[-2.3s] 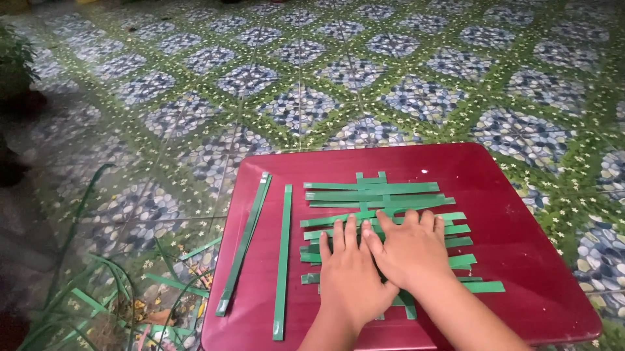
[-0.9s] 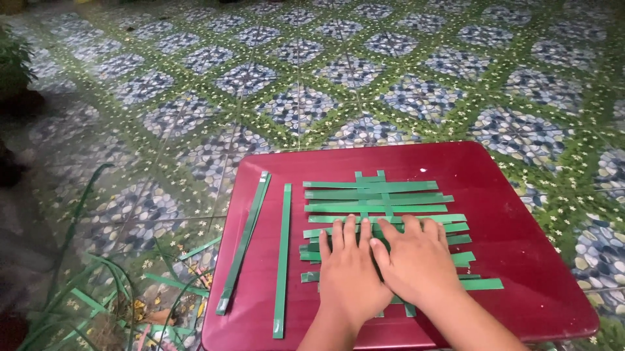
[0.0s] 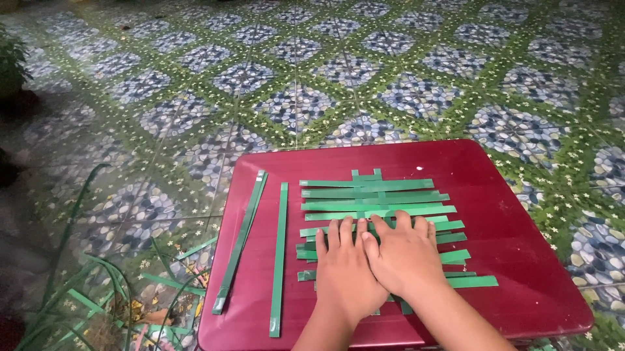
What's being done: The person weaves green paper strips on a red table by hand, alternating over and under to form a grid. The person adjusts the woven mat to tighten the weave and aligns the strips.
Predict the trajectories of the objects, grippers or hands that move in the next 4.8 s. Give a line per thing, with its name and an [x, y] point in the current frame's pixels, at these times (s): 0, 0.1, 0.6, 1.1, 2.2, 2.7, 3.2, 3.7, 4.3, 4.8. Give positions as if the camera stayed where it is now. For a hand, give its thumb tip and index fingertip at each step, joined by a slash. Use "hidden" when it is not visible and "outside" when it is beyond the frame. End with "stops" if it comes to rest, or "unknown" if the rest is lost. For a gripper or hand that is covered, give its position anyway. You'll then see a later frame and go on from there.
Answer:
left hand: [386, 258]/[362, 222] [385, 258]/[363, 222] [386, 259]/[363, 222] [376, 258]/[361, 225] [377, 255]/[363, 223] [384, 273]/[372, 249] [383, 274]/[370, 249] [392, 283]/[369, 247] [384, 277]/[366, 241] [381, 277]/[367, 240]
right hand: [369, 234]/[373, 218] [368, 234]/[373, 218] [372, 240]/[376, 218] [374, 250]/[379, 228] [378, 248]/[383, 223] [380, 256]/[379, 235] [378, 255]/[378, 232] [394, 263]/[392, 242] [387, 269]/[389, 242] [385, 271]/[390, 244]

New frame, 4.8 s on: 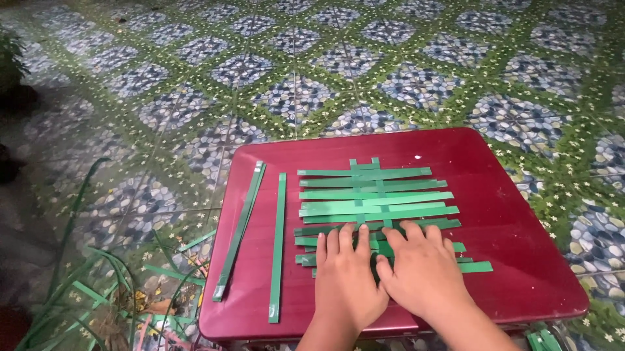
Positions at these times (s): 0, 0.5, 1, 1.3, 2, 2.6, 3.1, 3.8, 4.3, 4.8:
left hand: [378, 262]/[364, 227] [377, 263]/[363, 227] [377, 265]/[362, 226] [376, 265]/[361, 227] [377, 265]/[363, 227] [377, 265]/[363, 227] [377, 266]/[364, 234] [376, 265]/[359, 234] [376, 265]/[354, 234] [383, 267]/[359, 234]

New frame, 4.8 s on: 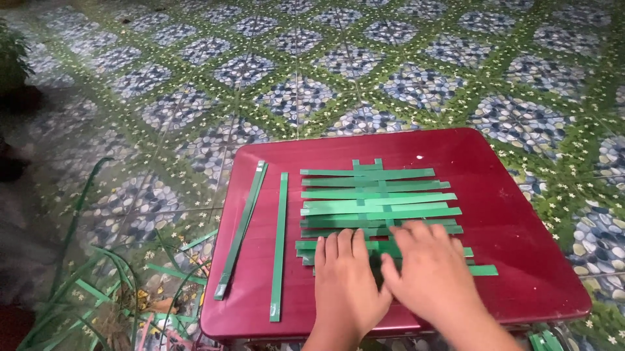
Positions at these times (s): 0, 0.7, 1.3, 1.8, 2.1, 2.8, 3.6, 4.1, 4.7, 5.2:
left hand: [384, 268]/[360, 234] [386, 275]/[364, 244] [386, 275]/[364, 242] [386, 275]/[365, 241] [386, 274]/[369, 241] [381, 277]/[365, 252] [381, 277]/[361, 251] [381, 279]/[364, 269] [392, 293]/[373, 259] [388, 292]/[372, 257]
right hand: [388, 258]/[395, 231] [395, 278]/[402, 249] [395, 279]/[403, 249] [395, 279]/[403, 248] [395, 279]/[403, 249] [395, 281]/[399, 254] [395, 280]/[400, 252] [396, 281]/[402, 254] [399, 283]/[405, 266] [399, 282]/[405, 261]

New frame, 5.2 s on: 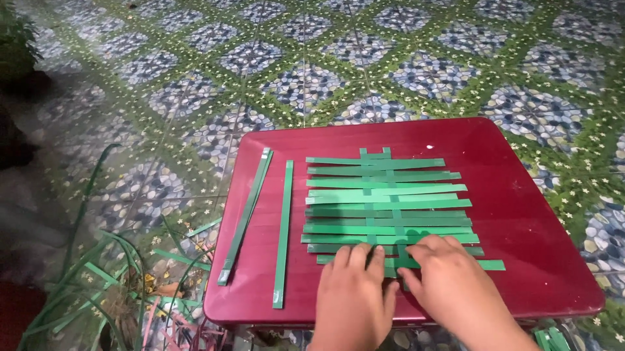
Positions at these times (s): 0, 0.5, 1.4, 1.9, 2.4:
left hand: [393, 281]/[377, 246] [330, 277]/[323, 254] [342, 271]/[341, 251] [330, 257]/[330, 233] [391, 300]/[377, 286]
right hand: [404, 272]/[411, 251] [402, 278]/[409, 251] [403, 279]/[409, 260] [410, 251]/[413, 233] [456, 207]/[451, 201]

